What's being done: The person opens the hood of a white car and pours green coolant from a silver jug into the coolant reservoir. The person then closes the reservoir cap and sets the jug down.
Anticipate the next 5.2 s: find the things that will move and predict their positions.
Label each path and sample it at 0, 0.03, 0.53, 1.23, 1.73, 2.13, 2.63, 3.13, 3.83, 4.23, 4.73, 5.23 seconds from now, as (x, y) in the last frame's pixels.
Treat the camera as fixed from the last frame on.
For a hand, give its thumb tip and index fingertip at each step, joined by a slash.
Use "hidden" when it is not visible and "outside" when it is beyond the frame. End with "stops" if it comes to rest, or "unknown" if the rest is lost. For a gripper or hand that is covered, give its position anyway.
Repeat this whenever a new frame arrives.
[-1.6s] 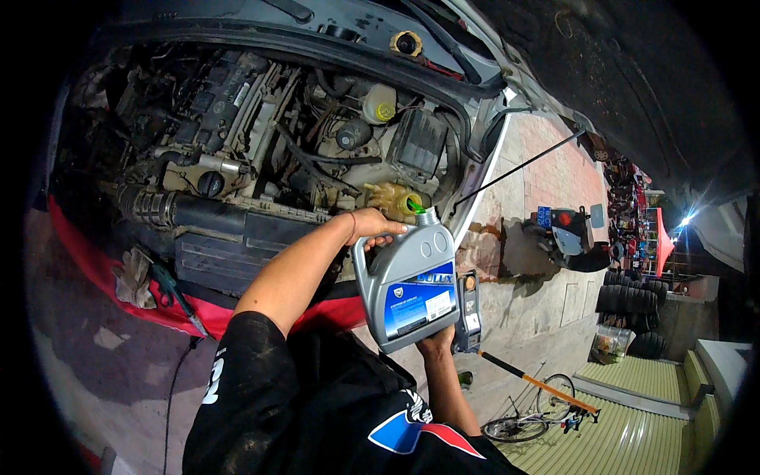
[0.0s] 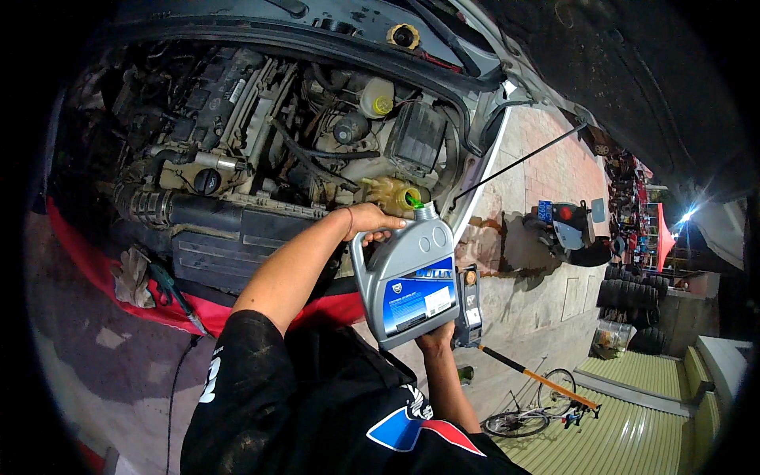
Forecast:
silver coolant jug with blue label: (408, 278) (408, 278) (409, 279) (408, 279) (409, 279) (409, 278) (408, 275) (437, 285) (403, 316) (399, 319) (393, 319) (392, 317)
left hand: (408, 225)/(388, 238) (407, 225)/(387, 238) (409, 225)/(387, 237) (408, 226)/(389, 238) (408, 224)/(388, 238) (409, 224)/(388, 238) (410, 223)/(390, 235) (440, 334)/(429, 303) (414, 349)/(396, 338) (359, 348)/(360, 319) (246, 179)/(237, 168) (240, 183)/(234, 179)
right hand: (449, 300)/(434, 287) (449, 300)/(434, 288) (450, 300)/(434, 287) (451, 300)/(433, 288) (450, 300)/(435, 287) (450, 299)/(435, 286) (446, 295)/(431, 281) (432, 286)/(412, 273) (375, 378)/(395, 348) (400, 357)/(409, 352) (398, 368)/(403, 366) (400, 371)/(404, 369)

